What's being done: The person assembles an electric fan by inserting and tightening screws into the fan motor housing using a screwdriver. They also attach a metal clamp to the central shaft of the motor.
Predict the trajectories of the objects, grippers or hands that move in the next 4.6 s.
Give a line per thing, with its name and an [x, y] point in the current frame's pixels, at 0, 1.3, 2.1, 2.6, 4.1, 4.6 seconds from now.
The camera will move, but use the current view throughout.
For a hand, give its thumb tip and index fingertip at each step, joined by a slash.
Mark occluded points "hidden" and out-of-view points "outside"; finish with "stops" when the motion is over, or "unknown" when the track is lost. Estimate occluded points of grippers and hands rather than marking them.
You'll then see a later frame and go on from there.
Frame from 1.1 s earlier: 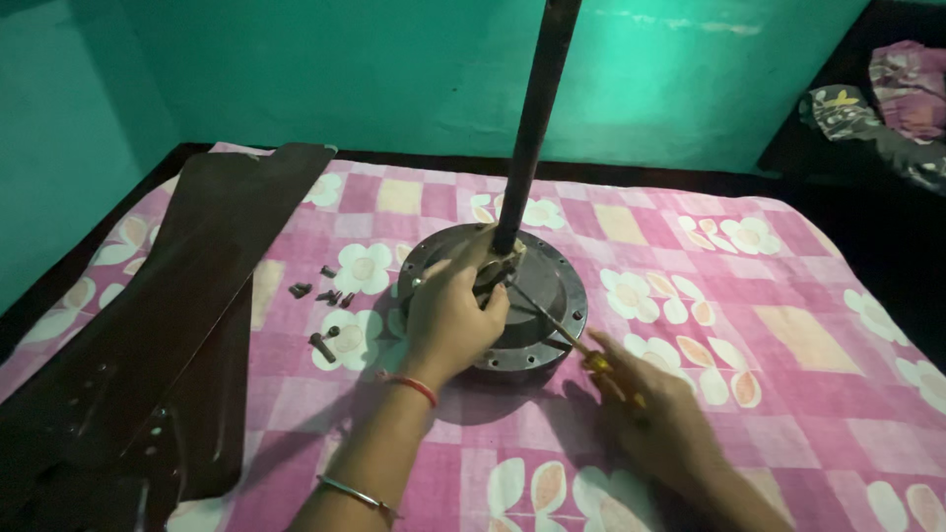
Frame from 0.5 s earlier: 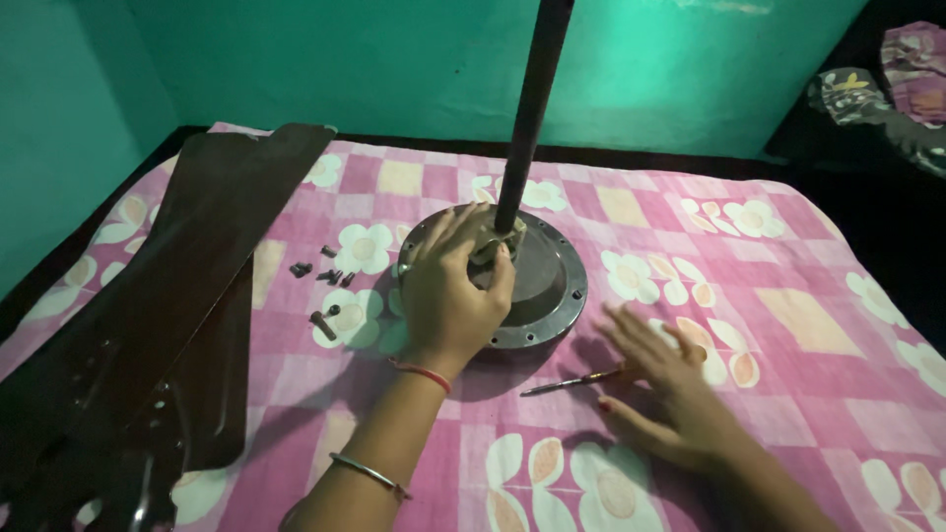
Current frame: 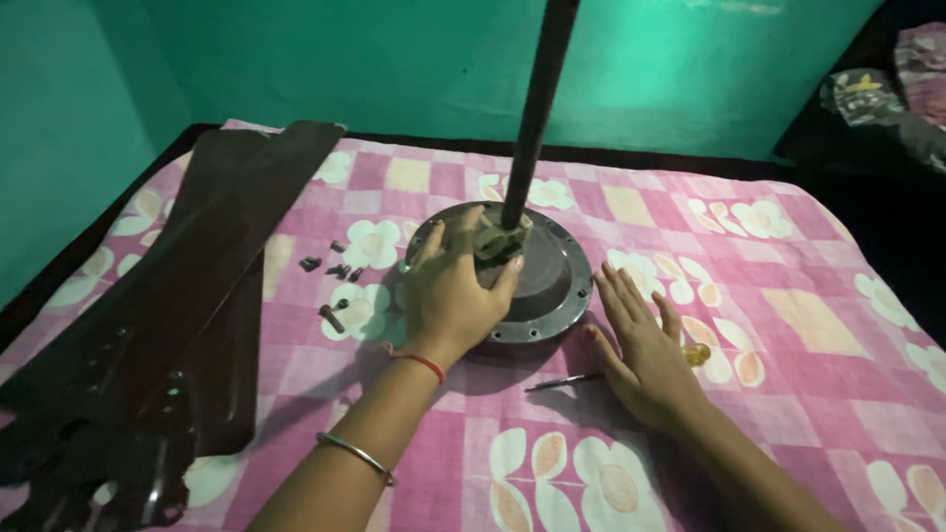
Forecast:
left hand: [514, 260]/[475, 206] [422, 259]/[417, 230] [426, 250]/[420, 239] [429, 254]/[416, 233] [340, 229]/[337, 226] [489, 230]/[480, 216]
right hand: [589, 331]/[598, 270] [517, 278]/[534, 211] [519, 256]/[541, 211] [520, 232]/[525, 209] [353, 326]/[338, 315] [494, 324]/[491, 308]

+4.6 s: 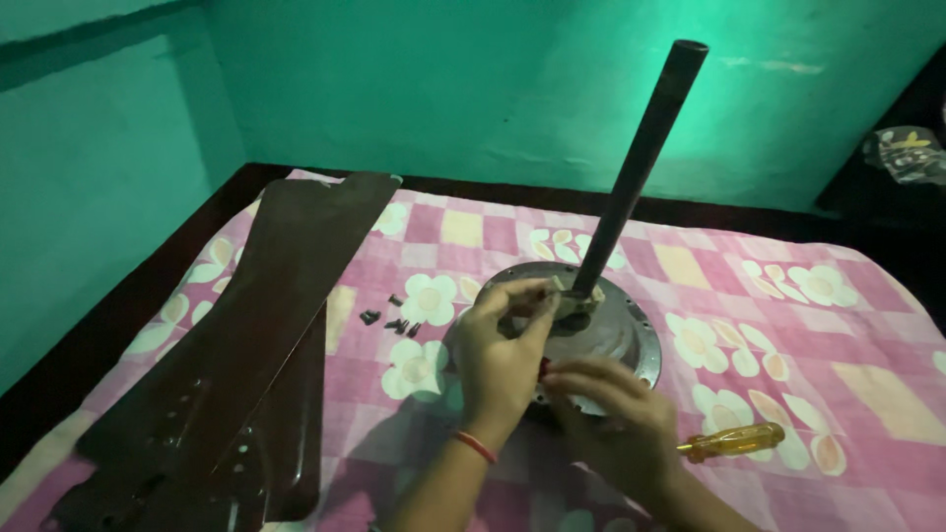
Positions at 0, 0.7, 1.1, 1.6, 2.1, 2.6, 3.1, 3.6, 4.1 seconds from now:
left hand: [554, 300]/[544, 285] [536, 274]/[532, 269] [539, 279]/[533, 273] [561, 283]/[554, 274] [566, 287]/[559, 277] [564, 294]/[565, 286] stops
right hand: [554, 396]/[553, 380] [614, 273]/[616, 254] [610, 274]/[609, 260] [610, 279]/[606, 266] [610, 283]/[602, 268] [605, 289]/[599, 270] [606, 283]/[592, 271] [609, 284]/[590, 275] [609, 286]/[591, 279]

